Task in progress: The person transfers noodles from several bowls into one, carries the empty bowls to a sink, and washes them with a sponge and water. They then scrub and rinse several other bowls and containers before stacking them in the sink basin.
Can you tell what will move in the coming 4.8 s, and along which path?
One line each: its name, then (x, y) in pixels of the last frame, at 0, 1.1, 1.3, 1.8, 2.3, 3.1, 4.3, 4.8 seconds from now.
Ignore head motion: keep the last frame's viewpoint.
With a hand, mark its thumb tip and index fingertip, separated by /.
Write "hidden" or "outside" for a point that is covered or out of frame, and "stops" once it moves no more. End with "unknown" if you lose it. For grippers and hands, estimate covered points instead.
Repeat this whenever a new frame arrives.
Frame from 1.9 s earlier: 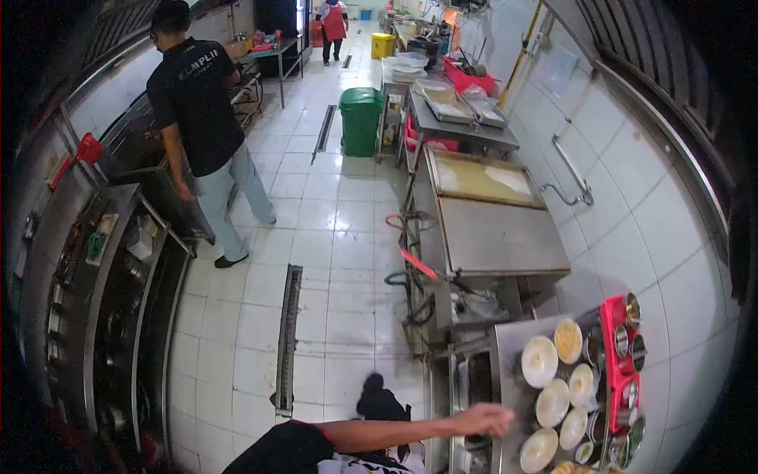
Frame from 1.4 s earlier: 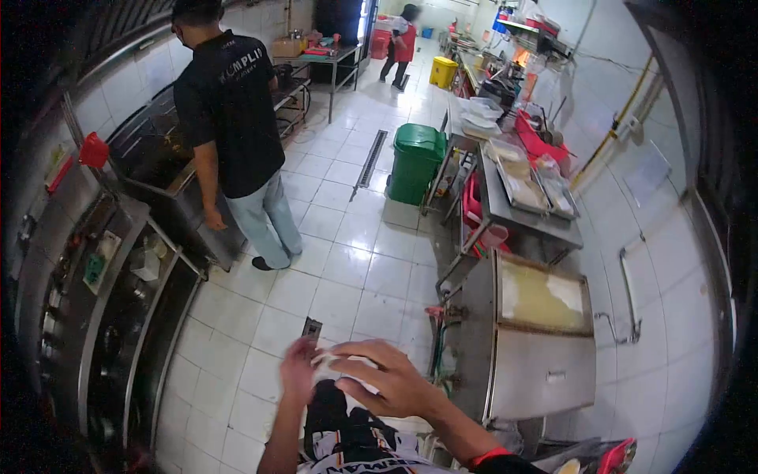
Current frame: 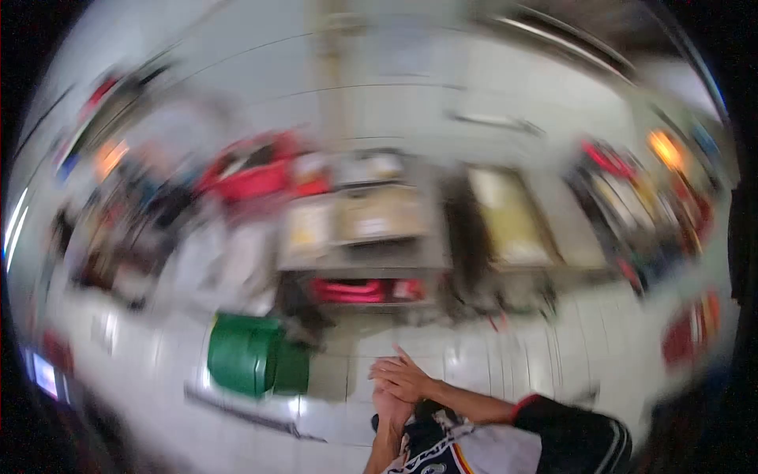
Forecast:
cream mixing bowl: (633, 184) (633, 184) (633, 184) (616, 187) (624, 182) (621, 177) (673, 185) (673, 195)
metal fork: hidden hidden hidden hidden (661, 204) (649, 204) (677, 200) (679, 199)
left hand: (375, 377)/(388, 363) (637, 233)/(639, 234) (620, 206)/(619, 208) (603, 191)/(600, 192) (601, 193)/(597, 192) (598, 194)/(594, 192) (658, 188)/(653, 188) (668, 192)/(665, 188)
right hand: (382, 384)/(375, 376) (624, 356)/(620, 359) (612, 404)/(607, 409) (648, 353)/(644, 357) (670, 240)/(667, 244) (649, 206)/(650, 212) (679, 206)/(676, 204) (683, 206)/(681, 206)

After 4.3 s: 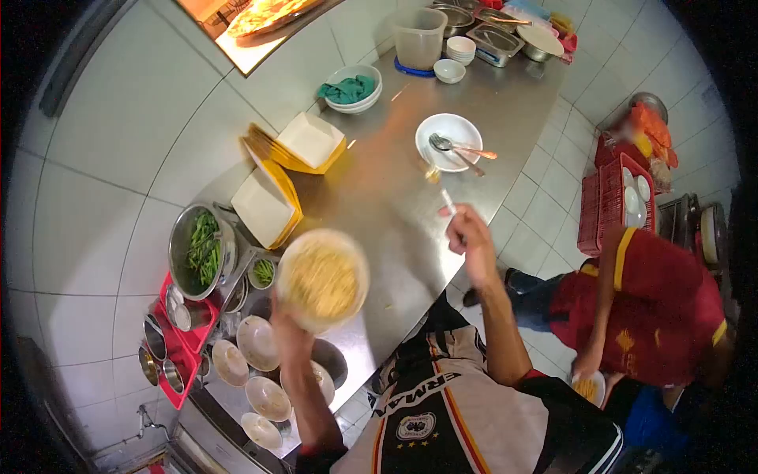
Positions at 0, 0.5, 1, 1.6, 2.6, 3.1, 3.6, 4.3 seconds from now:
cream mixing bowl: (322, 280) (428, 117) (440, 104) (441, 109) (423, 108) (423, 112) (421, 111) (438, 110)
metal fork: (443, 191) (468, 114) (468, 126) (474, 135) (468, 134) (476, 147) (464, 134) (460, 132)
left hand: (289, 302)/(288, 278) (404, 113)/(389, 100) (420, 98)/(406, 84) (423, 103)/(408, 87) (404, 101)/(385, 89) (405, 104)/(386, 93) (402, 102)/(383, 92) (417, 109)/(399, 93)
right hand: (458, 221)/(442, 216) (499, 136)/(492, 132) (481, 140)/(475, 127) (493, 145)/(490, 141) (482, 144)/(474, 139) (495, 149)/(488, 146) (483, 140)/(477, 134) (477, 142)/(477, 141)

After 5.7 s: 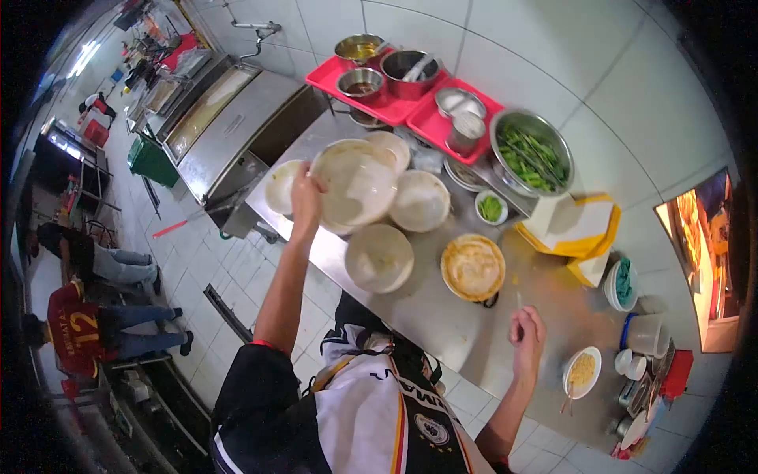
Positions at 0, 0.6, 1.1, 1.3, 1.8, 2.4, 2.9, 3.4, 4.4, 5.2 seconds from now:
cream mixing bowl: (353, 184) (322, 138) stops
cream mixing bowl: (342, 200) (342, 200) (342, 200) (342, 200) (342, 200) (342, 200) (342, 200) (342, 200) (336, 217) (340, 220)
metal fork: (519, 303) (357, 134) hidden hidden hidden hidden hidden hidden hidden hidden
left hand: (317, 179)/(320, 167) (302, 135)/(302, 128) (284, 129)/(285, 127) (299, 141)/(300, 131) (419, 264)/(434, 248) (310, 271)/(322, 255) (266, 222)/(272, 215) (279, 215)/(281, 210) (317, 234)/(313, 247) (270, 162)/(271, 158)
right hand: (525, 311)/(517, 313) (367, 138)/(362, 146) (357, 142)/(351, 147) (333, 169)/(336, 163) (364, 238)/(384, 218) (434, 269)/(428, 267) (416, 285)/(414, 285) (413, 278)/(407, 277) (395, 183)/(396, 188) (404, 164)/(408, 166)

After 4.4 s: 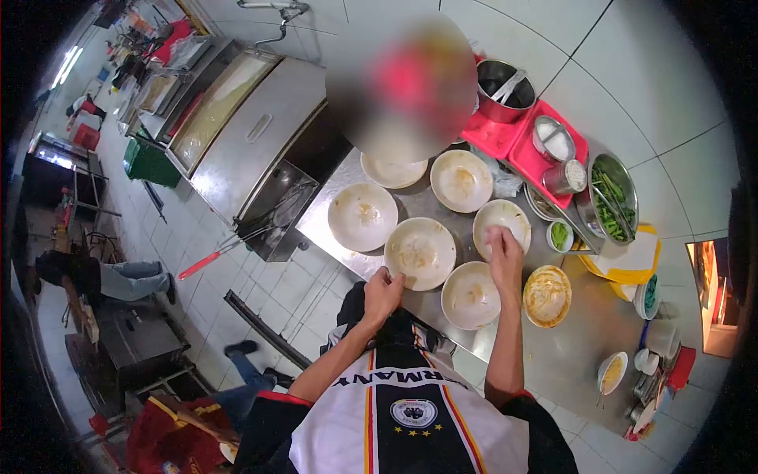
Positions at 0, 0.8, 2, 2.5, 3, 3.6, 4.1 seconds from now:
cream mixing bowl: (362, 217) (363, 216) (365, 216) (368, 216) (370, 212) (354, 213) (418, 257)
cream mixing bowl: (471, 295) (471, 295) (477, 300) (502, 305) (481, 302) (491, 299) (500, 235)
left hand: (399, 274)/(393, 287) (330, 183)/(327, 175) (333, 220)/(338, 214) (337, 221)/(343, 209) (340, 224)/(345, 210) (326, 226)/(335, 203) (392, 246)/(387, 223)
right hand: (498, 228)/(492, 228) (494, 197)/(494, 196) (493, 325)/(484, 324) (517, 329)/(510, 328) (501, 322)/(493, 325) (505, 322)/(498, 320) (510, 258)/(511, 264)

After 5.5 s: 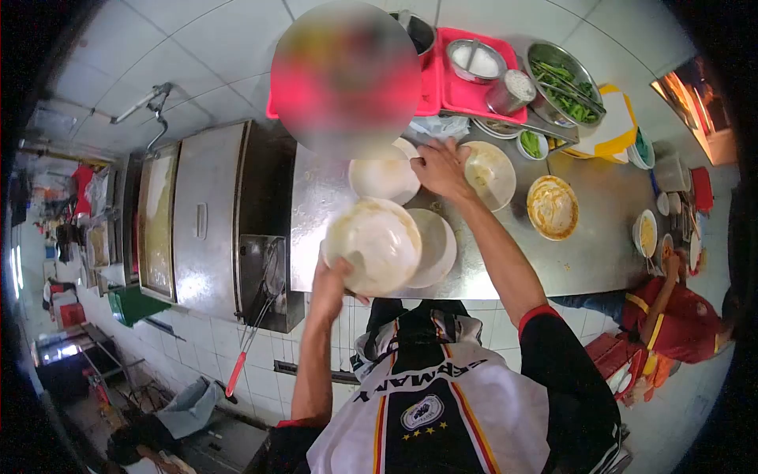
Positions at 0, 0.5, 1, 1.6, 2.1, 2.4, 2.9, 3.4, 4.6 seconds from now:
orange sauce-stained bowl: (552, 207) (552, 207) (552, 207) (552, 207) (552, 207) (552, 207) (552, 207) (526, 228) hidden
cream mixing bowl: (372, 246) (416, 250) (420, 253) hidden hidden hidden hidden hidden hidden
cream mixing bowl: (487, 175) (487, 175) (487, 175) (487, 175) (486, 171) (449, 223) (425, 256) (420, 251) hidden
cream mixing bowl: (384, 173) (375, 183) (395, 195) (455, 248) (454, 285) (454, 285) hidden hidden hidden
left hand: (344, 261)/(338, 238) (382, 254)/(364, 247) (349, 198)/(343, 183) (391, 237)/(378, 219) (463, 139)/(455, 143) (421, 198)/(406, 193) (382, 242)/(367, 231) (370, 229)/(387, 228) (222, 399)/(235, 355)
right hand: (411, 165)/(419, 159) (400, 171)/(407, 157) (424, 182)/(425, 170) (481, 231)/(493, 225) (520, 176)/(507, 181) (495, 216)/(488, 219) (554, 236)/(548, 241) (535, 245)/(526, 242) (254, 389)/(257, 359)

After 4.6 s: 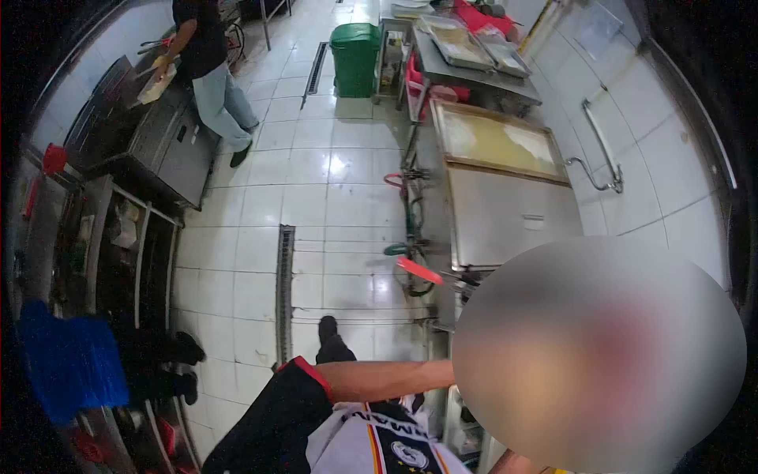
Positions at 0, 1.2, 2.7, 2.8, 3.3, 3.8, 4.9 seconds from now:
orange sauce-stained bowl: hidden (285, 1) outside outside outside outside outside
left hand: (548, 354)/(525, 327) (275, 4)/(281, 8) outside outside outside outside outside
right hand: (564, 388)/(550, 368) outside/(293, 4) outside outside outside outside outside

